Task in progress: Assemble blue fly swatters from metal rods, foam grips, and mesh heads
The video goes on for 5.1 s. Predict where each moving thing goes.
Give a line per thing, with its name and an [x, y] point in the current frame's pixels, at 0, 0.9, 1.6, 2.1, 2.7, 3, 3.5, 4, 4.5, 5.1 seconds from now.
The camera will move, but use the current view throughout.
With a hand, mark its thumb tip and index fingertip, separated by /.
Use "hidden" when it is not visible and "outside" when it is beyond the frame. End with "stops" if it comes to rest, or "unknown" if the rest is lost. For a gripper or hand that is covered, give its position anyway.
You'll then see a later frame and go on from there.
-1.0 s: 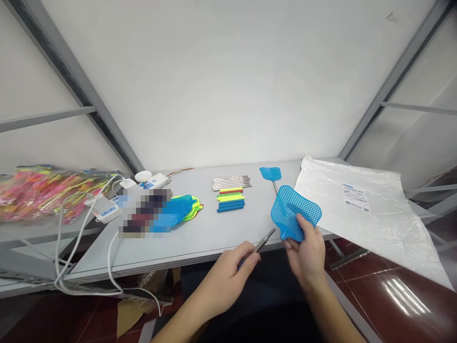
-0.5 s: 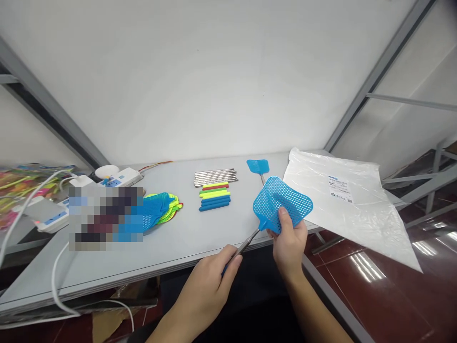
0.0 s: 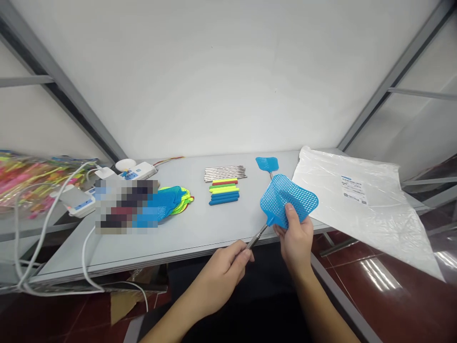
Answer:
blue mesh swatter head: [288, 201] [282, 197] [263, 190] [237, 204] [286, 168] [293, 167] [334, 133] [394, 123] outside outside
telescopic metal rod with blue grip: [250, 245] [244, 245] [231, 242] [204, 301] [237, 255] [235, 251] [248, 238] [272, 217] [280, 215] [278, 212]
left hand: [251, 250]/[252, 267] [250, 250]/[245, 266] [236, 244]/[230, 260] [227, 231]/[236, 248] [246, 242]/[245, 267] [242, 243]/[240, 268] [242, 247]/[239, 271] [237, 249]/[226, 271] [213, 246]/[206, 263] [180, 257]/[170, 273]
right hand: [288, 205]/[285, 207] [281, 201]/[279, 209] [255, 199]/[262, 210] [233, 213]/[237, 223] [280, 184]/[279, 193] [255, 217]/[248, 227] [284, 188]/[272, 191] [294, 188]/[286, 197] [328, 185]/[318, 191] [359, 172]/[347, 178]

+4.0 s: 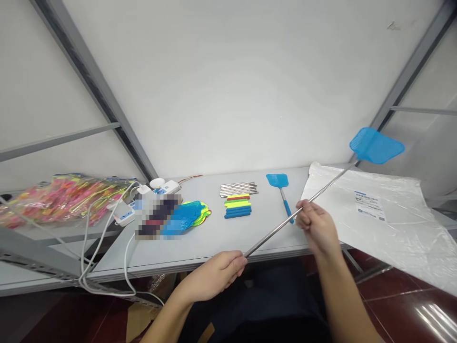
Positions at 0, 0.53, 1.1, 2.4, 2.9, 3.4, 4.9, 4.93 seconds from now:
blue mesh swatter head: [376, 146] [436, 158] outside [357, 144] [362, 195] [312, 201] [291, 176] [291, 176]
telescopic metal rod with blue grip: [281, 227] [288, 224] [285, 222] [273, 218] [266, 240] [245, 241] [295, 195] [294, 194]
left hand: [249, 254]/[240, 275] [229, 250]/[223, 266] [203, 257]/[194, 272] [238, 245]/[242, 264] [224, 256]/[224, 274] [236, 245]/[238, 260] [291, 212]/[290, 208] [291, 212]/[289, 207]
right hand: [299, 201]/[293, 209] [330, 198]/[322, 204] [357, 186]/[348, 192] [257, 228]/[249, 232] [339, 196]/[321, 193] [296, 203]/[280, 201] [297, 200]/[298, 197] [296, 200]/[297, 197]

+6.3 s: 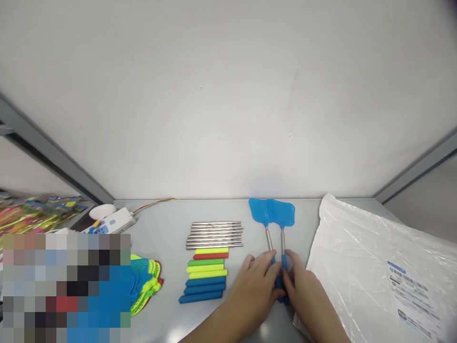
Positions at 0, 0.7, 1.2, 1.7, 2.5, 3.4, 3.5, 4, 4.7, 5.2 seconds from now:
telescopic metal rod with blue grip: [283, 255] [284, 297] stops
assembled blue fly swatter: [268, 237] [259, 230] stops
blue foam grip: [201, 297] [201, 297] [201, 307] [208, 324] [148, 331] [175, 314] [175, 316] [170, 326] outside outside
telescopic metal rod: hidden [206, 233] [210, 229] [214, 226] outside [196, 303] [192, 310] [180, 316] outside outside
blue mesh swatter head: [104, 303] [104, 303] [104, 303] [104, 303] [104, 303] [104, 303] [104, 303] [104, 303] [104, 317] [99, 316]
left hand: [285, 290]/[285, 267] [168, 342]/[176, 315] [167, 332]/[177, 323] [191, 340]/[189, 329] outside/[142, 339] [159, 335]/[172, 316] [160, 335]/[173, 319] outside/[168, 329] outside outside
right hand: [287, 267]/[285, 253] [214, 237]/[215, 234] [199, 226]/[203, 228] [205, 228]/[206, 227] outside/[160, 342] [217, 287]/[216, 284] [206, 301]/[203, 302] [189, 309]/[186, 314] outside/[92, 321] [116, 342]/outside

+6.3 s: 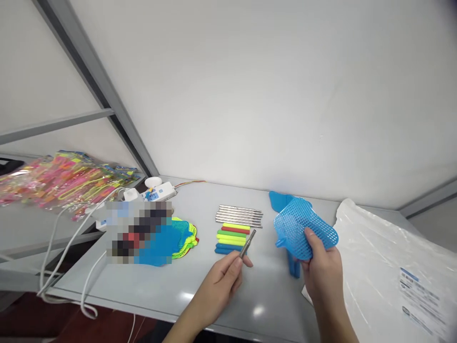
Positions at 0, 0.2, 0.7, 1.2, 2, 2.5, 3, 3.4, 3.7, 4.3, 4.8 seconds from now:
blue foam grip: [234, 266] [232, 279] [220, 281] hidden hidden hidden hidden hidden hidden hidden hidden
telescopic metal rod: [247, 244] [255, 263] [246, 271] [244, 277] [248, 259] [264, 265] [282, 271] [302, 266] [299, 263] [303, 261] [317, 261]
blue mesh swatter head: [304, 229] [304, 236] [301, 250] [299, 251] [291, 239] [282, 256] [341, 243] [395, 233] [407, 226] outside outside
left hand: [241, 258]/[251, 267] [245, 272]/[251, 282] [233, 280]/[240, 287] [231, 283]/[237, 299] [235, 269]/[236, 275] [253, 282]/[252, 297] [259, 289]/[251, 306] [257, 287]/[250, 305] [246, 284]/[238, 302] [221, 285]/[206, 305] [207, 288]/[191, 305]
right hand: [304, 230]/[304, 244] [305, 236]/[302, 237] [300, 252]/[298, 236] [295, 254]/[293, 244] [285, 244]/[290, 253] [258, 271]/[266, 286] [312, 252]/[312, 267] [331, 247]/[318, 254] [338, 240]/[325, 245] [337, 245]/[322, 254] [375, 241]/[357, 249]

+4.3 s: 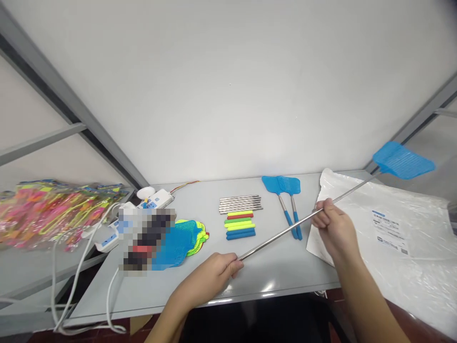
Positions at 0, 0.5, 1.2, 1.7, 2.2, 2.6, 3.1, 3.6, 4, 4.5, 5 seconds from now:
blue foam grip: hidden hidden [198, 268] [196, 270] [224, 273] [225, 267] [243, 265] [282, 248] [301, 217] [301, 215] [297, 215]
telescopic metal rod: [303, 220] [314, 215] [314, 222] [296, 222] [289, 226] [276, 224] [259, 241] [270, 223] [274, 204] stops
blue mesh swatter head: [402, 161] [425, 150] outside [411, 183] [366, 184] [344, 176] [291, 211] [277, 188] [263, 181] [265, 185] [266, 185]
left hand: [242, 260]/[233, 280] [231, 265]/[220, 284] [209, 260]/[211, 265] [219, 253]/[221, 261] [240, 250]/[245, 261] [233, 253]/[237, 266] [248, 251]/[254, 265] [269, 233]/[273, 245] [283, 211]/[282, 218] [284, 212]/[277, 201] [283, 210]/[277, 199]
right hand: [325, 201]/[316, 212] [351, 188]/[340, 199] [374, 194]/[361, 204] [314, 207]/[305, 219] [262, 234]/[249, 233] [328, 190]/[313, 191] [296, 207]/[288, 203] [297, 207]/[292, 206] [289, 217]/[294, 208] [292, 218]/[292, 212] [299, 219]/[292, 213]

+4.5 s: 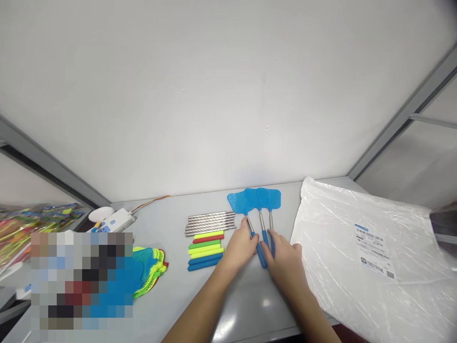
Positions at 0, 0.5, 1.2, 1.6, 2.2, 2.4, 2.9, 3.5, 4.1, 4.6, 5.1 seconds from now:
assembled blue fly swatter: [261, 220] [261, 220] [241, 225] stops
blue foam grip: [260, 252] [256, 252] [196, 279] [146, 302] stops
blue foam grip: [205, 265] [205, 265] [209, 267] [210, 271] [212, 277] [213, 281] [187, 284] [185, 295] [184, 297] [176, 303] [167, 316]
telescopic metal rod: hidden hidden [204, 219] [202, 220] [201, 220] [201, 216] [188, 285] [177, 305] [178, 298] [162, 309] [148, 324]
left hand: [258, 234]/[252, 219] [258, 232]/[253, 217] [204, 273]/[211, 269] [190, 285]/[193, 289] [197, 293]/[195, 287] [198, 293]/[197, 281] [157, 308]/[171, 300] [158, 311]/[172, 308] [153, 312]/[167, 321] [141, 321]/[154, 333] [128, 333]/outside
right hand: [266, 241]/[269, 233] [275, 241]/[269, 233] [252, 232]/[250, 228] [205, 214]/[209, 217] [204, 218]/[206, 219] [205, 213]/[207, 214] [216, 279]/[213, 266] [207, 294]/[207, 281] [205, 280]/[213, 281] [198, 283]/[203, 299] [180, 302]/[189, 312]

